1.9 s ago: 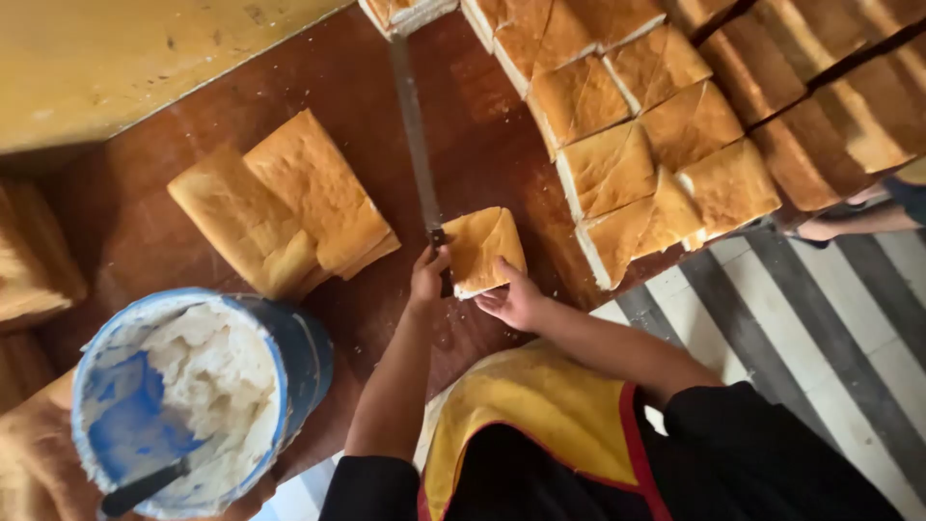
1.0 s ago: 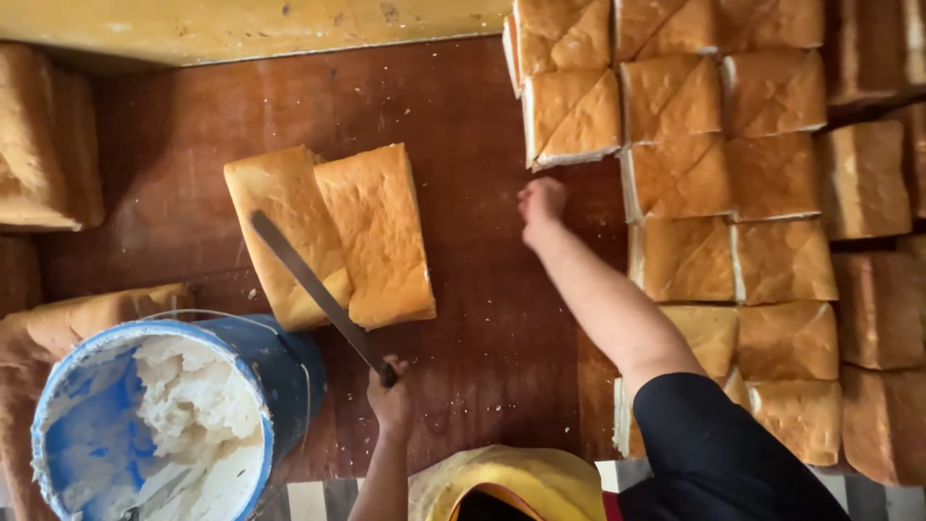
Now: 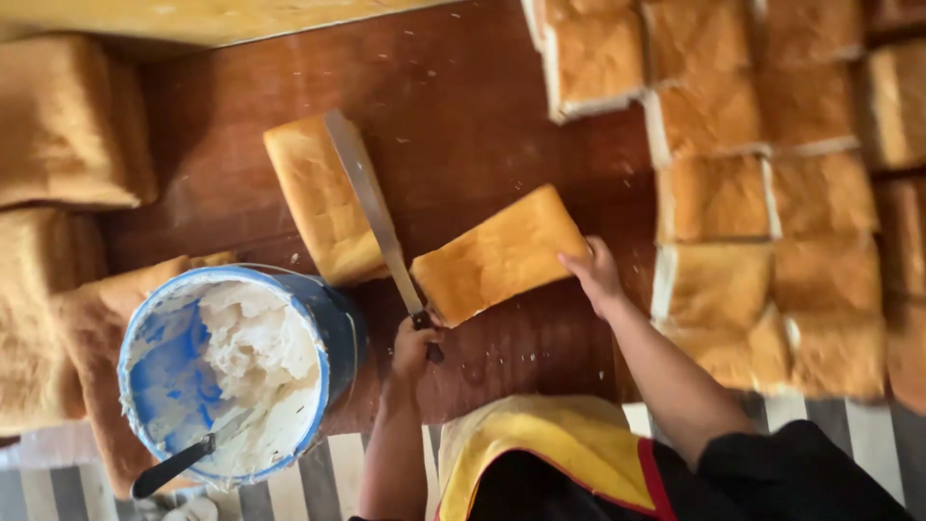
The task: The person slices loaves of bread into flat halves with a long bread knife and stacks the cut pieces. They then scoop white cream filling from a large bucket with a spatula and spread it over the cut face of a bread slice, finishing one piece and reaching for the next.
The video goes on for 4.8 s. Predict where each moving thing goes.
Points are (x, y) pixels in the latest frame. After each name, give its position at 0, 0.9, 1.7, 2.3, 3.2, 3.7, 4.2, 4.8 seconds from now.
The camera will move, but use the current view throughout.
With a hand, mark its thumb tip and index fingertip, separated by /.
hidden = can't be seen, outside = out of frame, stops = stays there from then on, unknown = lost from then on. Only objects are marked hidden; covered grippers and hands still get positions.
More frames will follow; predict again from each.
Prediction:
long bread knife: (379, 224) (505, 308) (501, 312) (494, 318) (516, 270) (510, 288) (505, 306) (540, 312)
cream sandwich bread piece: (503, 253) (532, 318) (538, 315) (538, 315) (538, 315) (538, 315) (554, 310) (562, 323)
left hand: (436, 335)/(436, 324) (478, 392)/(470, 367) (457, 411)/(459, 380) (446, 416)/(452, 380) (486, 373)/(478, 334) unknown
right hand: (560, 256)/(575, 242) (548, 332)/(573, 307) (505, 316)/(522, 279) (509, 313)/(524, 279) (497, 338)/(498, 301) (501, 330)/(499, 293) (566, 295)/(582, 286) (584, 336)/(588, 329)

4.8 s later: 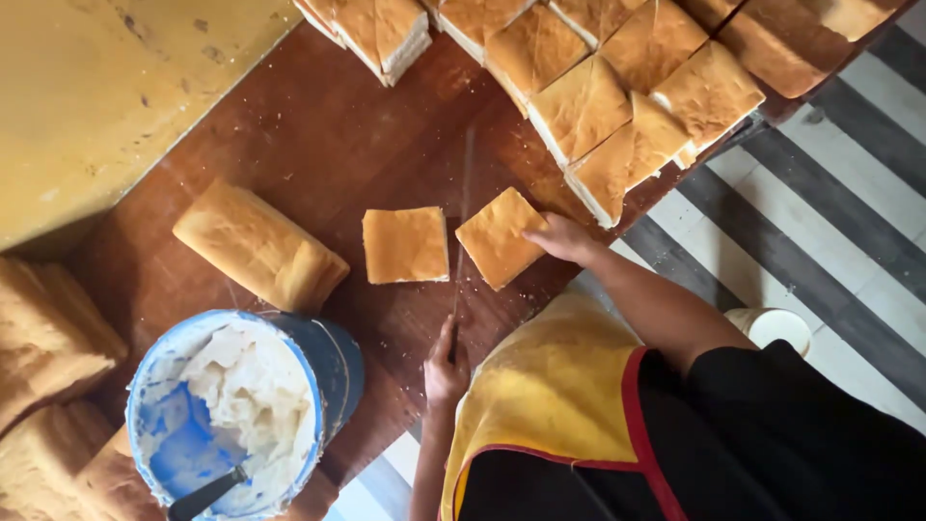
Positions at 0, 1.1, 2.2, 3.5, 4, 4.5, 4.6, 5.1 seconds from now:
long bread knife: (463, 232) (485, 279) (485, 259) (499, 179) (479, 349) (497, 296) (500, 294) (456, 179)
cream sandwich bread piece: (503, 237) (486, 243) (482, 238) (480, 234) (477, 243) (502, 238) (512, 238) (500, 249)
left hand: (455, 343)/(446, 316) (475, 366)/(468, 338) (478, 323)/(478, 284) (504, 308)/(478, 280) (468, 448)/(462, 421) (483, 367)/(479, 338) (490, 355)/(483, 330) (492, 283)/(491, 272)
right hand: (522, 233)/(528, 229) (499, 238)/(506, 204) (485, 243)/(481, 202) (466, 256)/(452, 227) (468, 257)/(453, 225) (532, 226)/(544, 220) (549, 224)/(555, 220) (528, 236)/(533, 246)

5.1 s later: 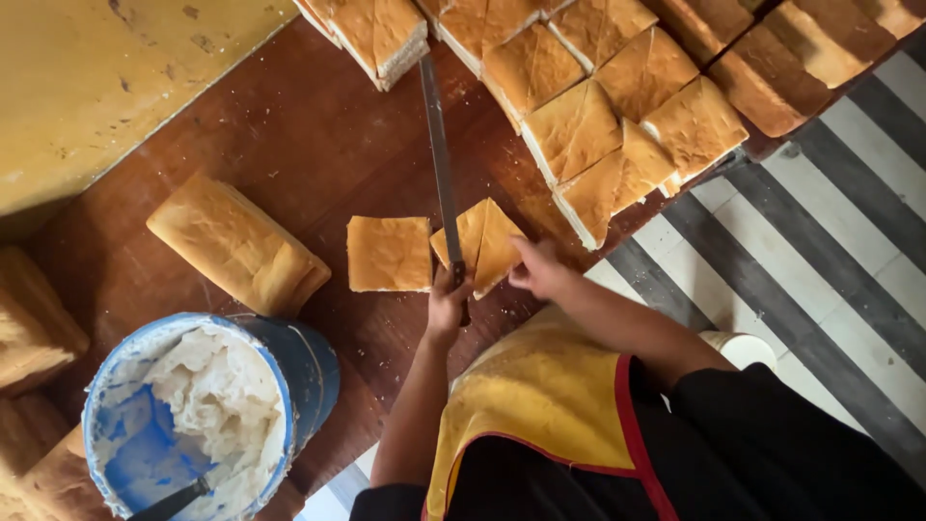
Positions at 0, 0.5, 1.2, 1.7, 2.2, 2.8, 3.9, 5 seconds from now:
long bread knife: (441, 174) (414, 124) (342, 148) (334, 157) (436, 251) (429, 282) (429, 298) (424, 327)
cream sandwich bread piece: (480, 246) (479, 169) (428, 53) stops
cream sandwich bread piece: (389, 253) (389, 253) (406, 236) (445, 243) (430, 256) (424, 263) (418, 259) (413, 254)
left hand: (471, 280)/(470, 269) (471, 248)/(473, 232) (374, 251)/(379, 242) (400, 246)/(394, 245) (435, 363)/(421, 340) (429, 395)/(416, 367) (433, 409)/(416, 374) (424, 381)/(414, 346)
right hand: (509, 236)/(513, 247) (497, 178)/(490, 198) (438, 167)/(429, 162) (462, 234)/(459, 219) (453, 242)/(462, 213) (447, 234)/(447, 218) (440, 230)/(434, 213) (399, 277)/(385, 244)

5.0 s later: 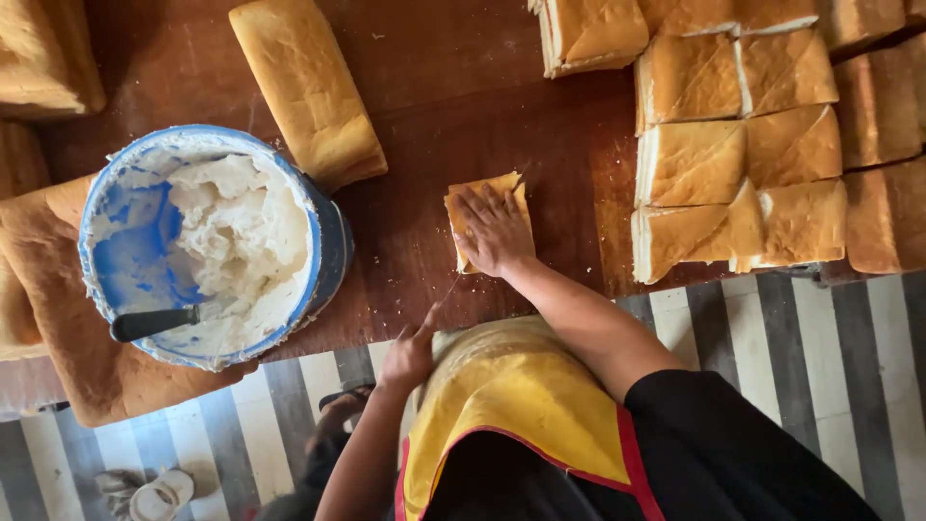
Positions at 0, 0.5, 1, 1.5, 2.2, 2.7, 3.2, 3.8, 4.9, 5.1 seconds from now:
long bread knife: (451, 289) (448, 293) (527, 167) (438, 318) (490, 265) (484, 124) (523, 97) (449, 96) (402, 158) (328, 171)
cream sandwich bread piece: (488, 221) (488, 224) (492, 221) (487, 224) (521, 216) (513, 212) (536, 208) (578, 131) (601, 119) (601, 119)
left hand: (427, 337)/(435, 303) (418, 352)/(425, 319) (466, 307)/(460, 272) (380, 425)/(387, 398) (445, 337)/(447, 307) (475, 239)/(470, 236) (520, 207)/(523, 200) (494, 187)/(492, 176) (434, 227)/(428, 227) (401, 245)/(392, 242)
right hand: (457, 234)/(458, 195) (456, 232)/(457, 194) (460, 233)/(460, 192) (459, 234)/(458, 194) (552, 234)/(553, 225) (547, 215)/(547, 203) (545, 230)/(525, 242) (597, 142)/(592, 150) (518, 190)/(517, 176) (436, 119)/(437, 113)

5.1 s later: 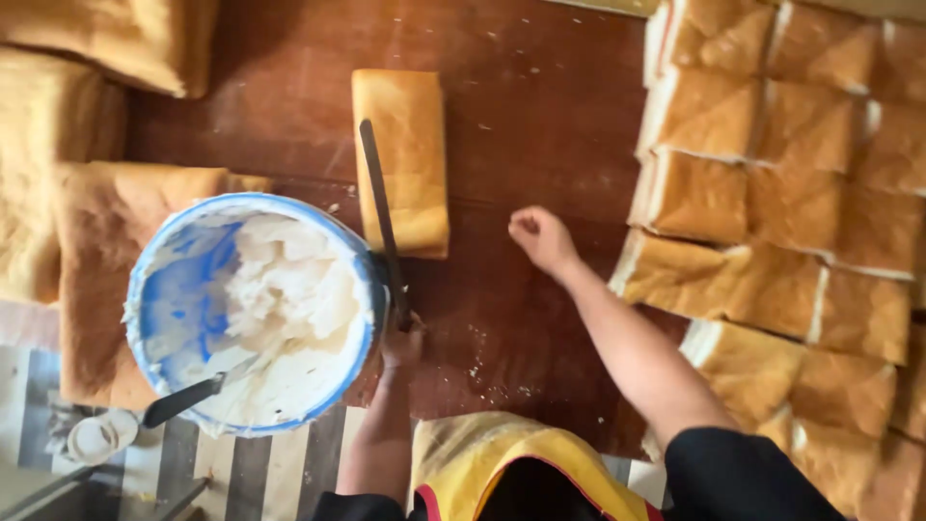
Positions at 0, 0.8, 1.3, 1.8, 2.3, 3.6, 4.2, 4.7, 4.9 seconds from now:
long bread knife: (383, 224) (371, 178) (431, 218) (491, 148) (437, 157) (439, 249) stops
golden rectangular bread slice: (404, 162) (406, 169) (466, 266) (472, 264) (475, 277) (498, 380) (501, 276) stops
left hand: (427, 320)/(420, 312) (375, 310)/(350, 295) (408, 331)/(398, 321) (406, 272)/(404, 248) (428, 274)/(428, 271) (442, 376)/(423, 365) (424, 349)/(410, 332) (446, 375)/(422, 355) (437, 362)/(413, 338)
right hand: (510, 228)/(514, 220) (388, 109)/(395, 102) (525, 265)/(529, 248) (532, 253)/(546, 260) (538, 279)/(543, 256) (561, 397)/(565, 374) (566, 374)/(589, 349) (553, 385)/(565, 361) (578, 367)/(585, 341)

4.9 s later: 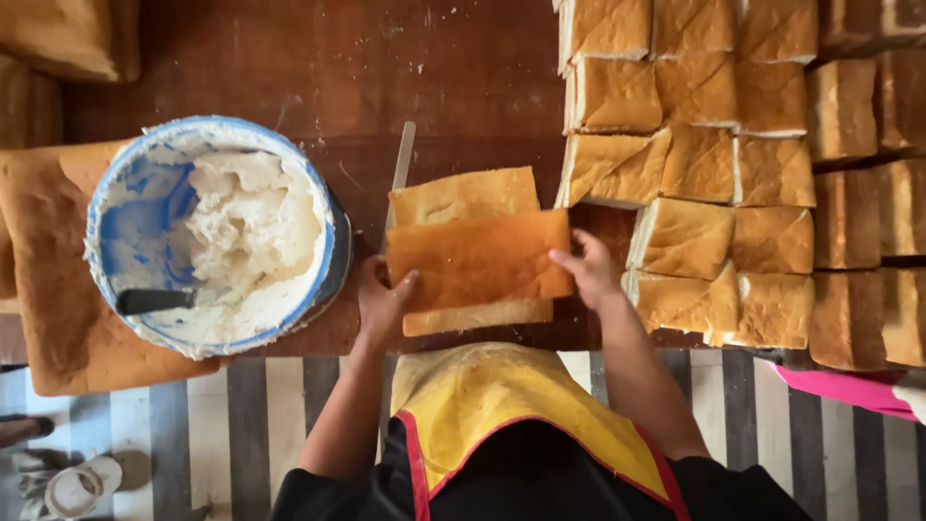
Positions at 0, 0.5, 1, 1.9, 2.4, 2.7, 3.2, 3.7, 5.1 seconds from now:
long bread knife: (402, 166) (402, 166) (402, 166) (402, 166) (402, 166) (402, 166) (402, 166) (386, 216) (458, 295)
golden rectangular bread slice: (463, 194) (469, 218) (476, 244) hidden hidden hidden hidden hidden hidden
dark brown rectangular bread slice: (480, 260) (465, 200) (468, 201) (476, 278) (475, 280) (479, 284) (475, 283) (487, 279) (464, 265)
left hand: (419, 274)/(392, 261) (411, 216)/(392, 209) (417, 197)/(417, 191) (418, 287)/(398, 262) (413, 292)/(383, 266) (411, 273)/(418, 267) (385, 288)/(367, 278) (376, 306)/(359, 298) (458, 381)/(447, 366)
right hand: (552, 252)/(555, 235) (528, 200)/(543, 171) (530, 181)/(519, 187) (549, 281)/(549, 254) (546, 277)/(548, 246) (557, 262)/(532, 260) (557, 265)/(534, 263) (564, 257)/(547, 258) (537, 252)/(533, 247)

